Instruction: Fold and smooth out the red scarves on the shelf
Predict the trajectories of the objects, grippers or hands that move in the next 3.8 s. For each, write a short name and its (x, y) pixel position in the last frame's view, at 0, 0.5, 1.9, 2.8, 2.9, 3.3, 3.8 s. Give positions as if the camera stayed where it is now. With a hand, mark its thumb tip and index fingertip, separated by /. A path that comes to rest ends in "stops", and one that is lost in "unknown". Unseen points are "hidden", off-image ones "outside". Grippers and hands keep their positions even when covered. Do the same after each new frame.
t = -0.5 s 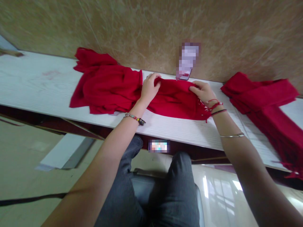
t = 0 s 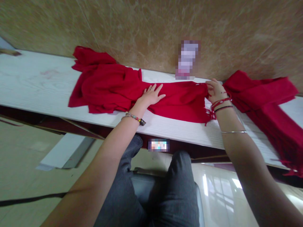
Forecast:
left hand: (164, 96)/(161, 86) (163, 91)/(163, 79) (173, 99)/(168, 90) unknown
right hand: (203, 84)/(205, 80) (209, 79)/(209, 71) (204, 94)/(200, 94) (202, 103)/(203, 105) (206, 101)/(207, 103) (195, 102)/(193, 103) (209, 99)/(207, 99)

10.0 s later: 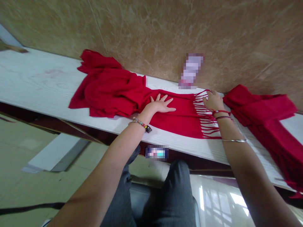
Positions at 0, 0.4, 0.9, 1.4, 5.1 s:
right hand: (203, 98)/(204, 93) (194, 99)/(189, 96) unknown

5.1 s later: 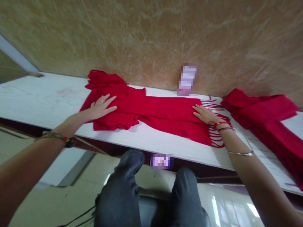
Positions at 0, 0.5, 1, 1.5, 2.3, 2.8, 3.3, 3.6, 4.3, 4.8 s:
red fringed scarf: (143, 110) (144, 111) (145, 111) (143, 115) (144, 111) (143, 113) (142, 117) (142, 118) (142, 117) (140, 117)
right hand: (193, 114)/(190, 108) (177, 128)/(171, 117) (177, 129)/(170, 120) (179, 129)/(172, 123) (173, 136)/(166, 132) (177, 145)/(169, 133) (180, 144)/(179, 127) (179, 116)/(181, 106) (182, 116)/(180, 108) (180, 109)/(180, 103)

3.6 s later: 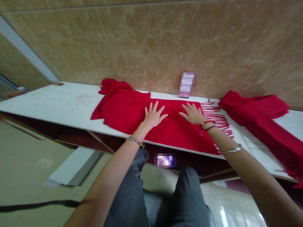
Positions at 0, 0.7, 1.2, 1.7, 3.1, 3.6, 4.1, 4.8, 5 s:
red fringed scarf: (147, 117) (147, 117) (145, 117) (145, 117) (148, 120) (142, 119) (140, 118) (138, 117) (138, 117)
left hand: (167, 116)/(163, 108) (165, 113)/(160, 106) (161, 115)/(157, 109) (161, 113)/(159, 106) (125, 110)/(126, 104) (91, 102)/(88, 95) unknown
right hand: (179, 115)/(181, 107) (182, 115)/(181, 109) (181, 110)/(181, 105) (186, 107)/(186, 101) (156, 116)/(156, 109) (160, 117)/(159, 111) (160, 116)/(159, 111) (162, 116)/(161, 110) (173, 110)/(172, 105)

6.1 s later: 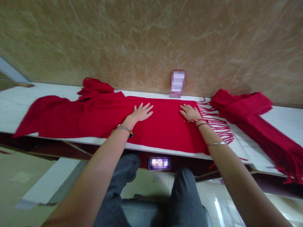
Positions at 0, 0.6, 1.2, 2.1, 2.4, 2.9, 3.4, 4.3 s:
right hand: (180, 111)/(179, 106) (178, 109)/(178, 105) (196, 136)/(191, 119) (225, 139)/(219, 125) (203, 121)/(202, 111) unknown

